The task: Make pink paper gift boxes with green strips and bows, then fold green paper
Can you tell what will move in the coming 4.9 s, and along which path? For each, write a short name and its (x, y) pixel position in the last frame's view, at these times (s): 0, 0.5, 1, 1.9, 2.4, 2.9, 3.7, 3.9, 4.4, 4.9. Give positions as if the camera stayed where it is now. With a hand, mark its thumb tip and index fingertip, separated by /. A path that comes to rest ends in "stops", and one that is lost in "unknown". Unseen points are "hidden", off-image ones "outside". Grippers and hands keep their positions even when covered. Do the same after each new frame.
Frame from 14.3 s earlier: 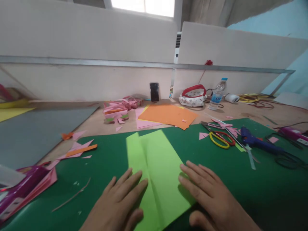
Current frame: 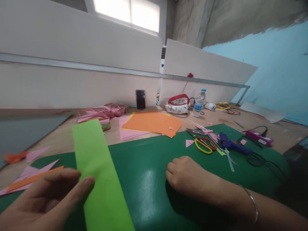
lime green paper sheet: hidden (117, 178) (139, 154) (132, 158) (140, 162) (139, 150) (132, 129) (136, 127) (138, 128) (136, 126)
right hand: (173, 174)/(173, 180) (238, 167)/(233, 166) (140, 150)/(140, 150) (152, 144)/(148, 150) (154, 143)/(151, 146) (165, 136)/(157, 136) (159, 132)/(158, 132) (159, 132)/(159, 131) (160, 131)/(163, 131) (159, 131)/(157, 123)

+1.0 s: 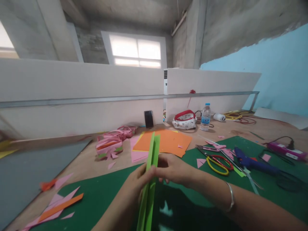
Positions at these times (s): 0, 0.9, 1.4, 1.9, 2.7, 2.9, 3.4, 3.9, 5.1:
lime green paper sheet: (150, 180) (144, 184) (151, 189) (150, 175) (143, 153) (146, 150) (148, 151) (146, 150) (152, 162)
left hand: (159, 168)/(163, 166) (140, 182)/(144, 168) unknown
right hand: (151, 176)/(150, 175) (161, 167)/(159, 174) (163, 167)/(161, 170) (174, 158)/(166, 158) (168, 154)/(167, 153) (168, 153)/(168, 152) (169, 152)/(171, 151) (167, 154)/(165, 144) (170, 141)/(174, 143)

